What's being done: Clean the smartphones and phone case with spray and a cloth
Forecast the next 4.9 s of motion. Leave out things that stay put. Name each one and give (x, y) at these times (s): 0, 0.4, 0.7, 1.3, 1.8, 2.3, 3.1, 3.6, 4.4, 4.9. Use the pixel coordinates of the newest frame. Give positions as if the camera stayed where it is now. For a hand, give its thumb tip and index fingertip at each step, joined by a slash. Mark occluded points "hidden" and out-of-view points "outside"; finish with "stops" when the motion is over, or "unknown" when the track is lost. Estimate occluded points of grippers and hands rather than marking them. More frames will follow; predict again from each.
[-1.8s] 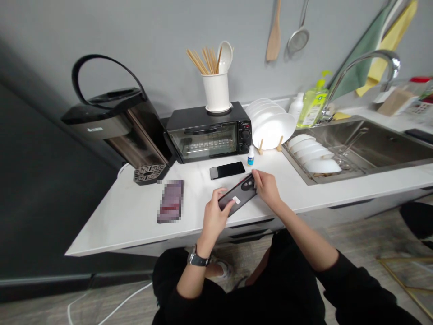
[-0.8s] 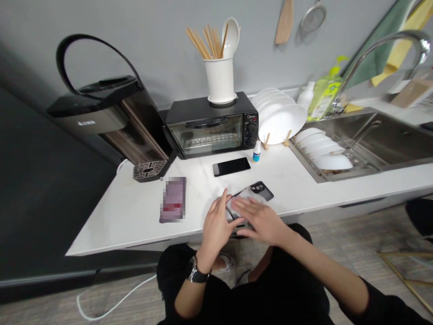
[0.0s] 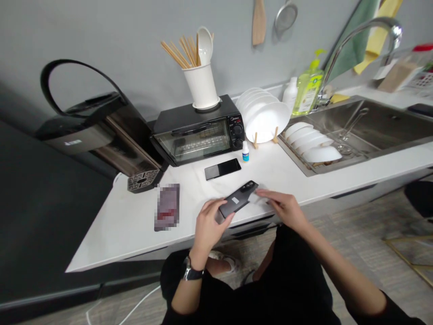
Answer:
translucent phone case with black rim: (237, 200) (237, 200) (240, 197) (240, 198) (243, 197) (242, 198) (237, 188) (236, 191) (242, 193) (240, 197)
small white cleaning cloth: (257, 196) (250, 183) (228, 204) (226, 208) (229, 206) (243, 189) (231, 197) (232, 193) (226, 211) (239, 186)
left hand: (229, 210)/(227, 202) (233, 210)/(222, 190) (234, 217)/(221, 190) (234, 219)/(220, 191) (233, 218)/(222, 190) (235, 219)/(224, 191) (229, 208)/(230, 210) (229, 205)/(222, 191) (230, 210)/(225, 188) (236, 210)/(225, 186)
right hand: (268, 200)/(255, 195) (255, 190)/(251, 186) (232, 230)/(226, 208) (233, 227)/(227, 207) (232, 227)/(229, 206) (235, 216)/(234, 199) (247, 208)/(230, 199) (243, 190)/(227, 184) (231, 211)/(224, 195) (237, 199)/(234, 183)

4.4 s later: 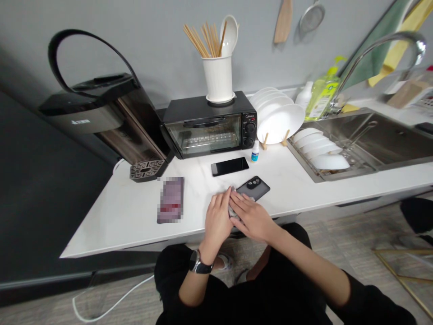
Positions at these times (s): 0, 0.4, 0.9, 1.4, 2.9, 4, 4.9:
small white cleaning cloth: (233, 209) (247, 185) (234, 203) (249, 186) (240, 199) (261, 181) (259, 186)
left hand: (236, 208)/(233, 186) (242, 209)/(234, 184) (239, 208)/(235, 187) (243, 210)/(236, 189) (243, 213)/(234, 183) (246, 214)/(237, 186) (247, 215)/(238, 186)
right hand: (237, 210)/(231, 192) (245, 198)/(242, 182) (242, 203)/(239, 185) (253, 198)/(248, 183) (247, 213)/(237, 201) (248, 209)/(251, 190) (252, 206)/(250, 191)

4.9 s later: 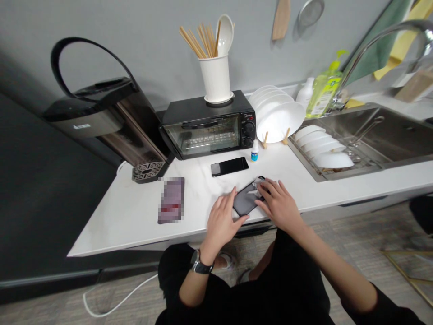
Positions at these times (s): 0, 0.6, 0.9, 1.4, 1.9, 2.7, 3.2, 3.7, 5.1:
small white cleaning cloth: (258, 187) (259, 184) (257, 183) (260, 186) (238, 206) (240, 207) (238, 204) (243, 198) (238, 205)
right hand: (250, 208)/(248, 193) (250, 210)/(247, 195) (249, 211)/(247, 195) (253, 210)/(248, 198) (241, 220)/(238, 205) (248, 223)/(242, 206) (247, 216)/(240, 202) (249, 213)/(243, 201) (245, 215)/(238, 204)

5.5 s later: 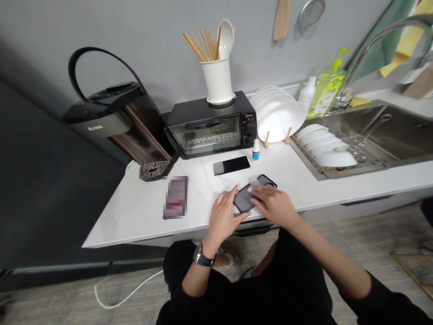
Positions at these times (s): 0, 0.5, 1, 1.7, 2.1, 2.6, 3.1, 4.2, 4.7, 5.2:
translucent phone case with black rim: (253, 194) (250, 193) (226, 169) stops
smartphone with gray back and barcode sticker: (231, 165) (231, 165) (235, 164) (223, 189) (243, 194) (247, 195) (246, 193) (247, 193) (249, 193) (245, 194)
small white cleaning cloth: (252, 188) (268, 188) (267, 206) (242, 185) (264, 203) (283, 189) (237, 191) (238, 199) (241, 194) (256, 184)
left hand: (246, 213)/(238, 184) (244, 212)/(241, 190) (230, 175)/(225, 160) (219, 196)/(218, 197) (240, 199)/(238, 189) (240, 210)/(237, 187) (238, 209)/(230, 181) (241, 209)/(232, 183) (239, 209)/(232, 183) (244, 211)/(232, 182)
right hand: (251, 202)/(247, 196) (271, 188)/(266, 187) (258, 202)/(252, 202) (240, 174)/(235, 179) (254, 188)/(260, 193) (272, 177)/(273, 177) (234, 214)/(230, 198) (239, 223)/(233, 204) (240, 215)/(234, 200) (252, 203)/(246, 190)

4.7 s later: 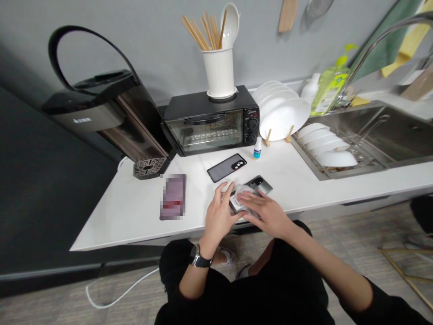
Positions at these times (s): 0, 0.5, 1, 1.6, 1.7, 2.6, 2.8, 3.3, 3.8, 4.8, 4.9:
small white cleaning cloth: (243, 194) (258, 184) (264, 181) (257, 178) (240, 188) (249, 183) (243, 188) (242, 188) (247, 187) (258, 183) (251, 189)
right hand: (242, 216)/(235, 200) (254, 204)/(248, 189) (255, 199)/(252, 182) (247, 198)/(250, 179) (232, 215)/(230, 195) (240, 207)/(241, 187) (238, 213)/(235, 193) (233, 215)/(235, 191) (236, 210)/(236, 191) (249, 201)/(251, 182) (246, 205)/(247, 185)

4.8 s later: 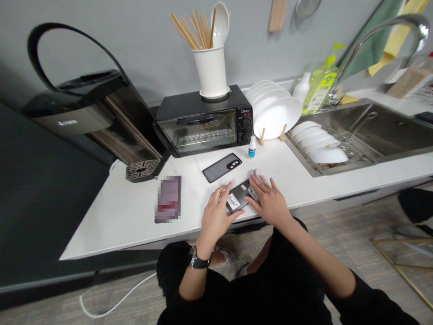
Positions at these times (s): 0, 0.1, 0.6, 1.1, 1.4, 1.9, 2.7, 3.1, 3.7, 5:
small white cleaning cloth: (253, 183) (246, 189) (254, 180) (259, 181) (258, 181) (235, 195) (242, 191) (246, 182) (256, 180) (258, 176)
right hand: (244, 201)/(246, 182) (242, 206)/(242, 185) (247, 200)/(248, 179) (252, 195)/(253, 177) (250, 199)/(252, 178) (226, 229)/(225, 202) (242, 217)/(233, 201) (235, 207)/(234, 188) (255, 196)/(247, 184) (254, 196)/(253, 175)

